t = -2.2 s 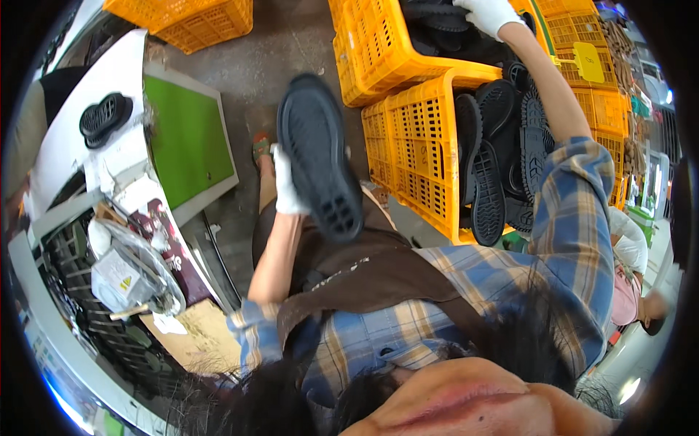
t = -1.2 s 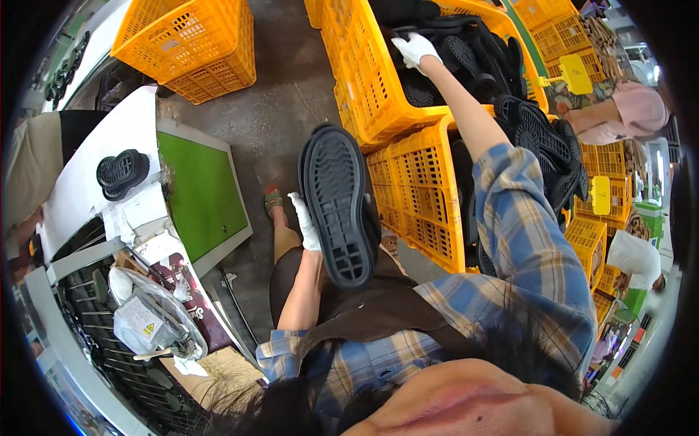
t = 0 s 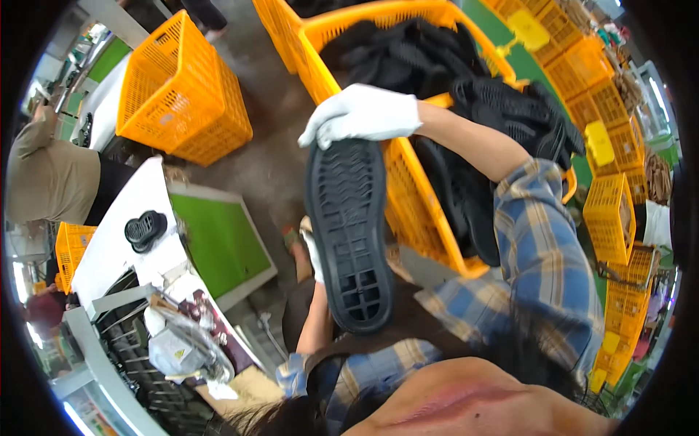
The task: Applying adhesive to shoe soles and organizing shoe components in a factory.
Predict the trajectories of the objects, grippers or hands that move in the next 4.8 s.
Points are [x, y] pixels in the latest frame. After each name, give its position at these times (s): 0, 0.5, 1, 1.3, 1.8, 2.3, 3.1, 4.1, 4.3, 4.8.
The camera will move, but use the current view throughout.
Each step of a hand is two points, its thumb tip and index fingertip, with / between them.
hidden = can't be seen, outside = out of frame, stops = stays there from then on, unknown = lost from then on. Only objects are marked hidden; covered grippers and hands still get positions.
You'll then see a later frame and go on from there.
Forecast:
stack of black shoe soles: hidden hidden hidden hidden [321, 230] [331, 256] [332, 266] [344, 253] [348, 249] [336, 254]
black shoe sole: [349, 231] hidden hidden hidden [324, 229] hidden hidden hidden hidden hidden
black shoe sole: hidden hidden [417, 56] [408, 60] [319, 196] [324, 251] [329, 264] hidden hidden hidden
black shoe sole: hidden hidden hidden hidden hidden hidden [395, 54] [346, 252] [350, 250] [339, 255]
right hand: [330, 137]/[310, 139] [338, 112]/[325, 103] [439, 80]/[430, 76] [423, 61]/[417, 57] [363, 183]/[348, 168] [352, 202]/[352, 192] [414, 52]/[418, 53] [297, 132]/[291, 117] [348, 67]/[348, 56] [375, 85]/[376, 73]

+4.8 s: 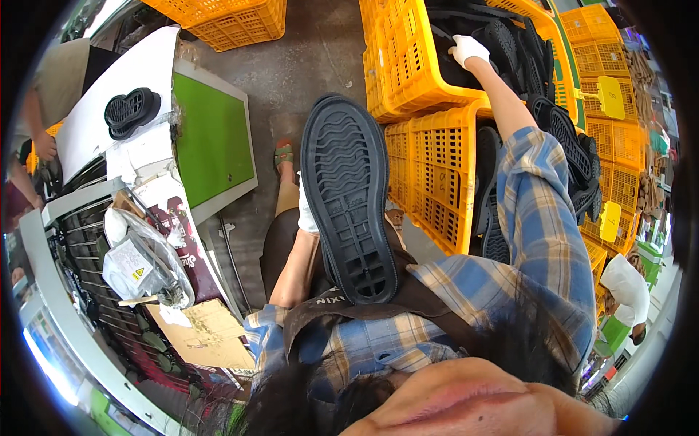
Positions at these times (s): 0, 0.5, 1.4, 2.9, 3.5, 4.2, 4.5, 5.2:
stack of black shoe soles: [346, 198] [357, 201] [334, 204] [398, 186] [235, 356] [254, 378] [251, 381] [253, 387]
black shoe sole: hidden hidden [489, 36] [433, 202] [221, 367] [236, 364] [234, 376] [233, 385]
black shoe sole: hidden [448, 119] [329, 212] [415, 191] [232, 375] [250, 381] [246, 390] [246, 390]
left hand: [304, 172]/[331, 162] [327, 174]/[353, 165] [301, 204]/[325, 195] [326, 215]/[330, 184] [215, 398]/[206, 382] [237, 403]/[240, 412] [237, 405]/[240, 413] [244, 401]/[233, 387]
right hand: [452, 47]/[457, 36] [471, 114]/[462, 92] [485, 35]/[512, 24] [419, 227]/[409, 147] [209, 394]/[191, 370] [225, 371]/[213, 357] [226, 386]/[219, 376] [227, 392]/[208, 378]

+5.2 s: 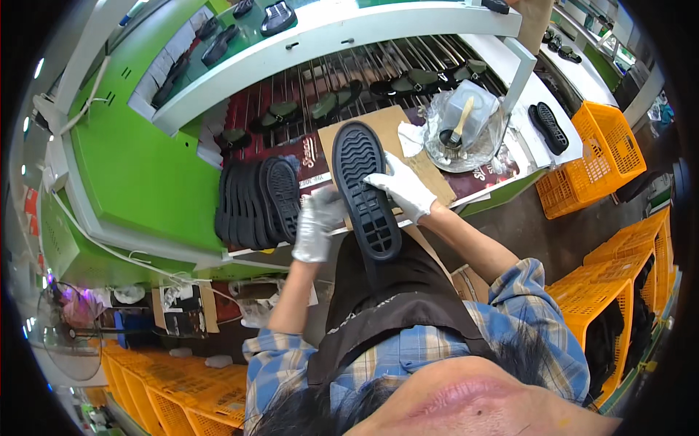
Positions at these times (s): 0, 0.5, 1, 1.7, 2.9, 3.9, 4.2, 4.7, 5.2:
black shoe sole: [366, 190] [372, 196] [368, 194] [372, 200] [405, 182] [418, 187] [409, 181] [397, 173] [397, 183]
wooden-handled glue brush: [462, 120] [462, 120] [462, 120] [465, 132] [471, 156] [443, 177] [430, 180] [418, 183] [406, 193]
left hand: [314, 194]/[327, 184] [336, 202]/[383, 192] [338, 196]/[386, 196] [345, 200]/[388, 198] [376, 174]/[415, 176] [390, 178]/[421, 183] [378, 170]/[407, 172] [370, 159]/[399, 157] [370, 163]/[399, 164]
right hand: [368, 179]/[368, 158] [379, 186]/[380, 171] [477, 107]/[481, 89] [458, 135]/[461, 139] [468, 159]/[470, 153] [436, 174]/[432, 171] [424, 180]/[421, 174] [419, 189]/[415, 184] [415, 190]/[408, 188]

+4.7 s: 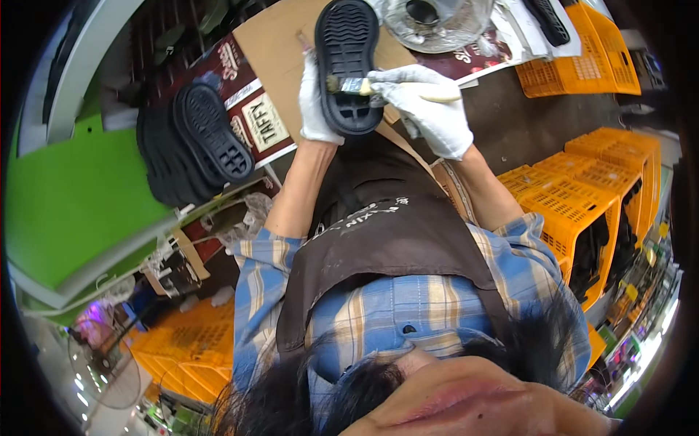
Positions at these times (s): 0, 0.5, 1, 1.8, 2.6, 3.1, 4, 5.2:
black shoe sole: [348, 65] [350, 81] [368, 124] [307, 77] [308, 74] [328, 81] [369, 112] [321, 86]
wooden-handled glue brush: [388, 88] [376, 108] [370, 121] [460, 2] [467, 44] [365, 74] [382, 91] [393, 81]
left hand: [304, 55]/[348, 44] [306, 61]/[350, 53] [336, 68]/[392, 99] [311, 99]/[319, 72] [353, 77]/[345, 53] [383, 75]/[349, 49] [383, 152]/[389, 123] [295, 89]/[309, 72]
right hand: [387, 92]/[379, 82] [384, 98]/[371, 92] [398, 113]/[371, 107] [442, 7]/[444, 6] [466, 44]/[463, 34] [367, 82]/[362, 68] [397, 89]/[379, 82] [381, 92]/[370, 82]

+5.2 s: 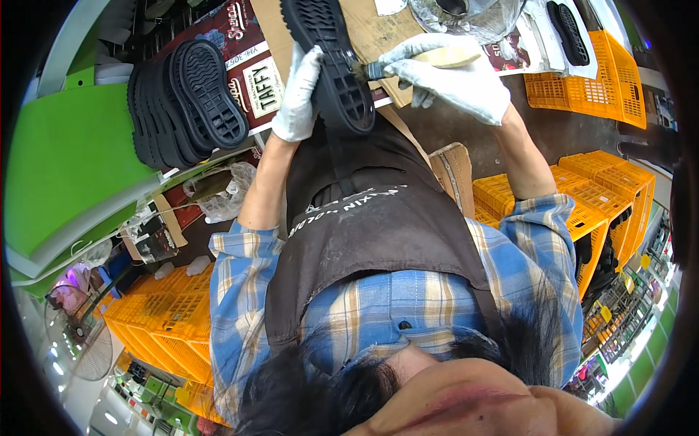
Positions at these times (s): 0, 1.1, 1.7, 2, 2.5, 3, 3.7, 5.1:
black shoe sole: [331, 57] [326, 93] [327, 80] [345, 99] [342, 87] [333, 88] [332, 80] [284, 10]
wooden-handled glue brush: [413, 62] [411, 89] [431, 61] [427, 47] [419, 70] [376, 116] [381, 72] [461, 20]
left hand: [303, 57]/[319, 42] [301, 49]/[332, 34] [277, 67]/[347, 70] [291, 73]/[366, 90] [323, 86]/[331, 58] [282, 77]/[340, 73] [313, 79]/[318, 48] [226, 32]/[305, 4]
right hand: [399, 71]/[388, 59] [396, 92]/[385, 86] [448, 78]/[422, 62] [428, 62]/[407, 47] [420, 58]/[405, 57] [391, 121]/[368, 114] [372, 66]/[364, 67] [466, 36]/[446, 15]

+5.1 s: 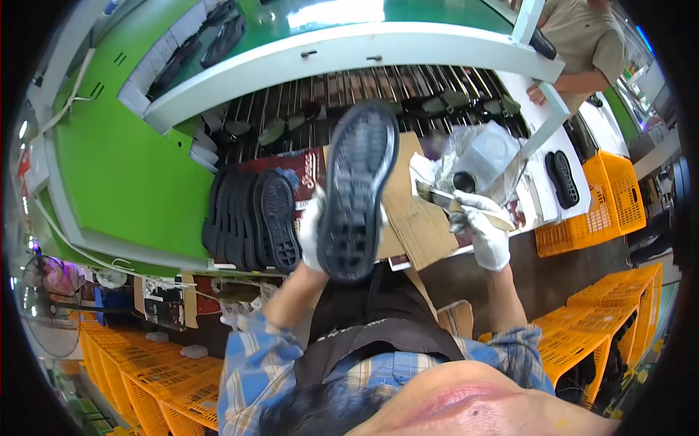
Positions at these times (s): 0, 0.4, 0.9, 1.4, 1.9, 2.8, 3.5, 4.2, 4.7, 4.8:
black shoe sole: [278, 220] [278, 220] [278, 220] [291, 213] [294, 200] [409, 234] [394, 225] [390, 259] [386, 260] [386, 252]
wooden-handled glue brush: [461, 206] [446, 204] [443, 217] [494, 186] [481, 178] [466, 209] [413, 247] [396, 261] [445, 241] [463, 220]
left hand: [320, 193]/[369, 190] [259, 20]/[271, 13] [310, 240]/[282, 226] [309, 230]/[281, 223] [299, 217]/[297, 206] [378, 225]/[417, 234] [364, 209]/[396, 213] [377, 211]/[416, 236] [379, 222]/[398, 255] [369, 220]/[392, 242]
right hand: [462, 218]/[452, 203] [451, 212]/[443, 199] [448, 211]/[440, 206] [481, 182]/[483, 183] [470, 176]/[474, 180] [475, 216]/[471, 203] [425, 253]/[416, 242] [415, 259]/[405, 256] [455, 247]/[445, 240] [473, 222]/[465, 213]

